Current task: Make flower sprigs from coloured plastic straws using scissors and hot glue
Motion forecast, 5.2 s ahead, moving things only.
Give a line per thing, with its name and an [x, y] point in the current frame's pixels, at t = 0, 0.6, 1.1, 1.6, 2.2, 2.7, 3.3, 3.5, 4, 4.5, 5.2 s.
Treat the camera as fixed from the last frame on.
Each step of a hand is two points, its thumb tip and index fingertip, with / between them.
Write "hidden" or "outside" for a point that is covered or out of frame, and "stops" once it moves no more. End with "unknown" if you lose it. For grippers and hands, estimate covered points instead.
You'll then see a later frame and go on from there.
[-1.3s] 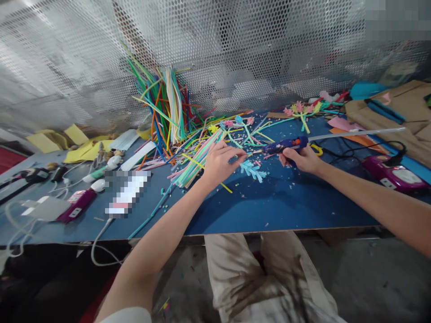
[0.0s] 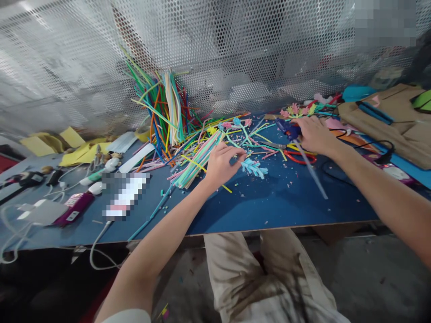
light blue straw flower sprig: [253, 167] [261, 187] [266, 191] [267, 191] [265, 178] [266, 170] [263, 161] stops
left hand: [245, 156]/[245, 154] [258, 169]/[260, 167] [262, 174]/[261, 172] [263, 175]/[262, 173] [255, 173]/[256, 173] [253, 168]/[255, 168] [251, 163]/[252, 159] stops
right hand: [292, 137]/[288, 128] [271, 163]/[265, 166] [268, 173]/[265, 175] [268, 174]/[266, 175] [280, 149]/[279, 148] [280, 146]/[279, 146] [277, 146]/[279, 145] [270, 155]/[271, 155] [266, 154]/[268, 153] [266, 155]/[267, 154] [273, 160]/[270, 160]

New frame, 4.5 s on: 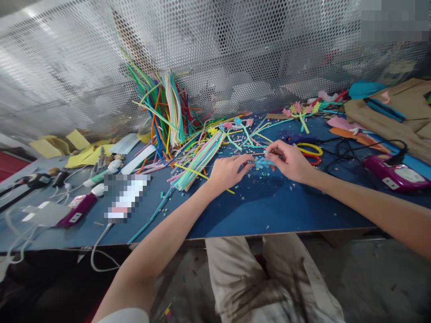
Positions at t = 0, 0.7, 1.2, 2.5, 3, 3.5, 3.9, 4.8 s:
right hand: [267, 157]/[268, 156] [274, 162]/[271, 162] [272, 165]/[273, 169] [275, 161]/[276, 167] [274, 163]/[276, 167] [279, 162]/[269, 154] [276, 160]/[272, 159] [263, 165]/[264, 165]

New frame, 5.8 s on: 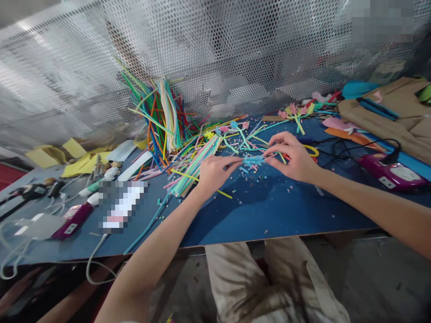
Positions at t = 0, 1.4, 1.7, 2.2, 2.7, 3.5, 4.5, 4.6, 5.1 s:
light blue straw flower sprig: [253, 161] [260, 169] [261, 172] [261, 167] [261, 166] [261, 166] [260, 163] stops
left hand: [242, 164]/[242, 160] [249, 168]/[250, 166] stops
right hand: [268, 160]/[265, 158] [264, 165]/[258, 163] [262, 171]/[259, 170] [271, 154]/[271, 157] [262, 170]/[261, 163] [260, 167]/[260, 166] [265, 157]/[267, 158] [262, 162]/[263, 161] [261, 164]/[262, 165]

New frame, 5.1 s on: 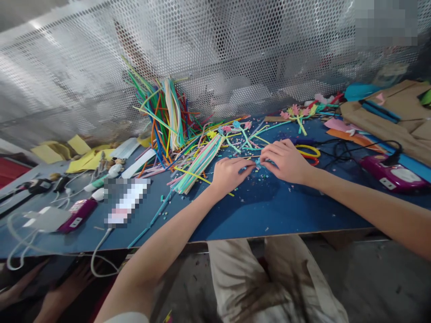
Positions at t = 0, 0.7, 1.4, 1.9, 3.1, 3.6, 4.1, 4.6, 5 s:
light blue straw flower sprig: [261, 162] [259, 160] [259, 160] [260, 172] stops
left hand: [254, 167]/[254, 166] [250, 164]/[251, 161] [247, 160]/[247, 160] [257, 170]/[256, 171] [257, 169]/[259, 168] [258, 170]/[265, 163] [259, 172]/[268, 161] [257, 170]/[266, 162] [255, 168]/[262, 163]

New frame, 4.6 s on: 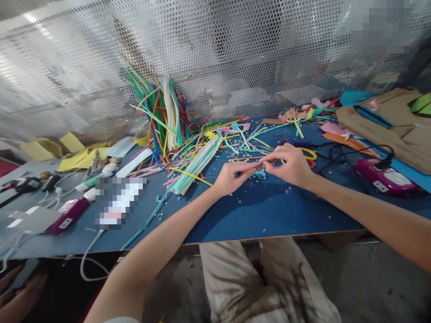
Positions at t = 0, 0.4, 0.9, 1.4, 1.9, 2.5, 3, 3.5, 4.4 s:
left hand: [256, 171]/[264, 163] [253, 169]/[260, 164] [254, 169]/[261, 165] [256, 169]/[261, 167] [256, 169]/[261, 165] [253, 167]/[258, 161] [255, 169]/[260, 163] [251, 166]/[253, 161] [244, 166]/[238, 167]

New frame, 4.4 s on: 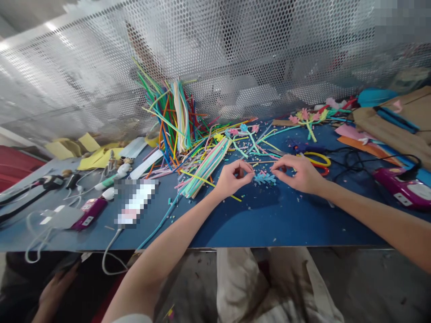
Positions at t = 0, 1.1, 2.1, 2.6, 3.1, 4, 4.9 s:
left hand: [256, 176]/[249, 175] [260, 177]/[268, 168] [264, 187]/[274, 167] [267, 190]/[276, 167] [268, 193]/[276, 168] [270, 197]/[276, 169] [252, 166]/[247, 164]
right hand: [276, 173]/[274, 173] [271, 168]/[267, 167] [276, 165]/[273, 166] [278, 165]/[274, 166] [278, 166]/[275, 167] [277, 166]/[275, 166] [308, 154]/[308, 151]

